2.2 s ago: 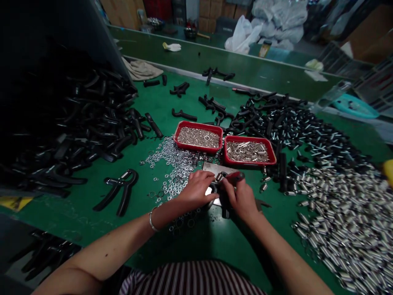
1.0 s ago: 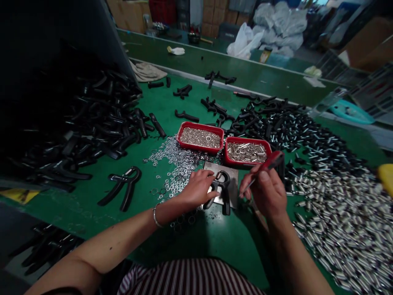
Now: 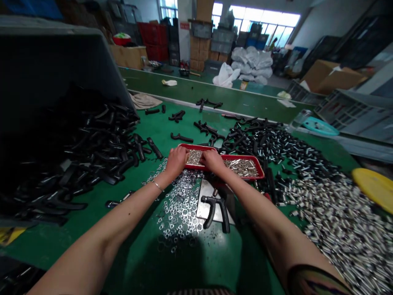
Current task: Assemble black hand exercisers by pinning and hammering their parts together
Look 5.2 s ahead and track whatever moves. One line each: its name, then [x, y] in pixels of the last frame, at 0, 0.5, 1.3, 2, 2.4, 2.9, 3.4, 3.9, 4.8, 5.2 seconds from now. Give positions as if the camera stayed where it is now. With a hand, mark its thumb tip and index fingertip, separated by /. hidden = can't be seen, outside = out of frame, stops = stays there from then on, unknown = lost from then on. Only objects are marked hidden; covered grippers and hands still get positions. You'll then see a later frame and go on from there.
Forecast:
red-handled screwdriver: [268, 202] [273, 208] stops
wooden-handled claw hammer: [259, 234] [259, 234] [259, 234] [259, 234] [273, 242] [241, 221] [257, 219] [258, 218] [242, 204] [253, 219]
left hand: [191, 156]/[189, 156] [216, 199]/[214, 201] [203, 175]/[205, 174] [190, 156]/[190, 156] [190, 154]/[191, 154] [206, 178]/[207, 177] [219, 186]/[220, 188] [221, 190]/[219, 192] [215, 206]/[212, 205] [205, 211]/[203, 209]
right hand: [202, 161]/[203, 160] [208, 153]/[208, 155] [221, 202]/[220, 203] [243, 218]/[245, 212] [269, 249]/[266, 250] [243, 219]/[242, 230] [252, 220]/[244, 226] [252, 220]/[245, 226] [243, 206]/[245, 217] [254, 223]/[252, 224]

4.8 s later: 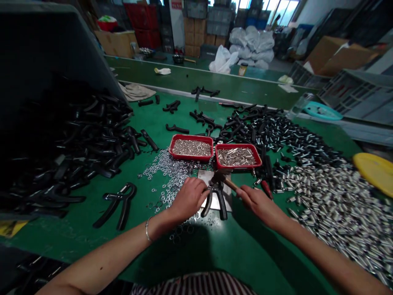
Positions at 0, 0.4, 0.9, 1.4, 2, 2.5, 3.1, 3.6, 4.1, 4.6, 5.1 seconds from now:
black hand exerciser: [216, 197] [210, 197] [117, 200] stops
wooden-handled claw hammer: [235, 188] [246, 203] [255, 225] [273, 238] stops
black hand exerciser handle: hidden hidden hidden hidden hidden hidden hidden [207, 210] [210, 193] [209, 205] [170, 184]
steel coil spring: hidden hidden hidden [260, 189] [224, 196] [225, 197] [231, 193] [218, 173] [230, 188] [226, 193] [167, 173]
left hand: [210, 192]/[207, 191] [200, 198]/[199, 196] [110, 201]/[113, 191] [149, 181]/[153, 181] [228, 195]/[227, 191] [221, 199]/[223, 198] [121, 151]/[122, 151] [219, 209]/[218, 195] [217, 192]/[214, 181] [220, 203]/[219, 191] [178, 175]/[181, 178]
right hand: [238, 191]/[240, 202] [249, 207]/[248, 208] [258, 233]/[252, 217] [265, 197]/[261, 193] [230, 202]/[230, 200] [228, 195]/[227, 194] [232, 195]/[232, 187] [219, 172]/[222, 169] [229, 190]/[231, 187] [224, 193]/[224, 190] [197, 170]/[194, 173]

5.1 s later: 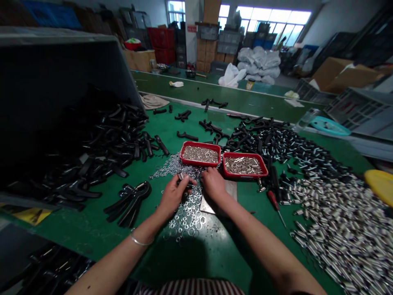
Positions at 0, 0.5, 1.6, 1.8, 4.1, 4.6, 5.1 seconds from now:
black hand exerciser handle: [182, 187] [193, 178] [214, 192] [218, 192] hidden hidden [227, 212]
steel coil spring: [180, 176] [195, 171] [213, 177] [216, 176] hidden hidden [228, 197]
left hand: [190, 179]/[192, 182] [201, 171]/[202, 173] [220, 179]/[220, 183] [224, 179]/[223, 183] unknown
right hand: [205, 177]/[202, 179] [215, 175]/[215, 176] [257, 202]/[252, 193] [285, 194]/[279, 191] unknown

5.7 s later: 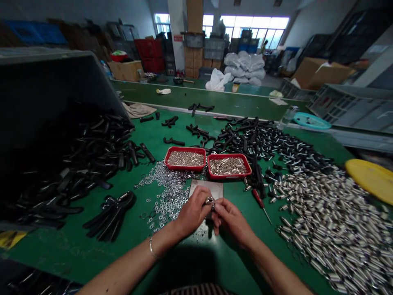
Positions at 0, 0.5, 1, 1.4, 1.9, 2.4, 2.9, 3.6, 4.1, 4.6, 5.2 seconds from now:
wooden-handled claw hammer: [248, 239] [248, 239] [254, 239] [249, 235] [257, 218] [238, 193] [226, 196] [244, 203] stops
black hand exerciser handle: [209, 218] [206, 204] [205, 193] [205, 193] [206, 194] [208, 195] [209, 194] [203, 193] [209, 204] [213, 224] [214, 222]
black hooked exerciser handle: [147, 152] [147, 152] [147, 152] [147, 152] [147, 152] [147, 152] [147, 152] [147, 153] [158, 163] [193, 221] [200, 215]
steel coil spring: [209, 201] [217, 195] [217, 191] [217, 191] [216, 191] [217, 190] [218, 191] [219, 192] [222, 191] [216, 196] [218, 198]
left hand: [211, 198]/[212, 199] [218, 200]/[215, 197] [220, 170]/[219, 170] [224, 164]/[222, 164] [209, 184]/[206, 188] [214, 185]/[210, 185] [212, 203]/[207, 180] [151, 150]/[145, 149] [161, 163]/[161, 156] [203, 190]/[206, 199] [209, 195]/[213, 195]
right hand: [214, 206]/[214, 208] [227, 214]/[224, 213] [258, 244]/[254, 236] [248, 242]/[250, 238] [253, 218]/[253, 226] [237, 197]/[235, 200] [227, 199]/[228, 204] [218, 193]/[219, 193] [219, 189]/[216, 194] [213, 201]/[215, 205] [217, 201]/[216, 204]

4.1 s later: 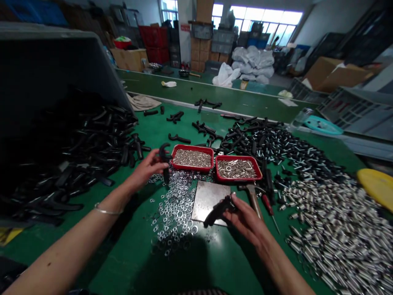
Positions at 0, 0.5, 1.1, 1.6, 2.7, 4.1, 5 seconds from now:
wooden-handled claw hammer: [256, 207] [256, 207] [256, 207] [256, 207] [256, 207] [260, 214] [258, 230]
black hand exerciser handle: [219, 211] [224, 234] [226, 233] [212, 237] [212, 210] [222, 214] [219, 211]
black hooked exerciser handle: [165, 162] [203, 231] [211, 225] [216, 212] [203, 200] [213, 198] [218, 199]
steel coil spring: [233, 197] [226, 203] [230, 206] hidden [219, 197] [225, 204] [225, 203]
left hand: [168, 164]/[167, 155] [215, 197]/[217, 205] [222, 203]/[224, 202] [224, 218]/[221, 210] [225, 172]/[228, 170] [219, 212]/[225, 203] [217, 207]/[217, 184]
right hand: [231, 196]/[227, 200] [225, 209]/[226, 212] [230, 211]/[228, 212] [219, 221]/[213, 217] [243, 169]/[242, 168] [256, 214]/[256, 208] [259, 221]/[251, 215]

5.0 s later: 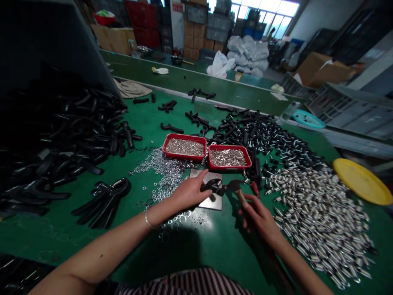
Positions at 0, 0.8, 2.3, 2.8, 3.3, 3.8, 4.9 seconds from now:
red-handled screwdriver: [255, 190] [240, 176] [241, 186] stops
wooden-handled claw hammer: [246, 206] [238, 201] [238, 201] [238, 201] [238, 201] [238, 201] [228, 204]
black hooked exerciser handle: [210, 184] [201, 188] [199, 192] [199, 195] [200, 197] [200, 193] [198, 193]
steel coil spring: [217, 187] [207, 179] stops
left hand: [210, 190]/[209, 170] [206, 193]/[204, 182] [180, 143]/[180, 145] [208, 183]/[206, 184] [205, 187]/[207, 185] [187, 148]/[188, 149] [178, 144]/[178, 143]
right hand: [247, 201]/[241, 197] [236, 176]/[236, 175] [226, 163]/[224, 164] [197, 149]/[197, 149] [217, 161]/[217, 162] [208, 185]/[207, 187] [239, 209]/[235, 211]

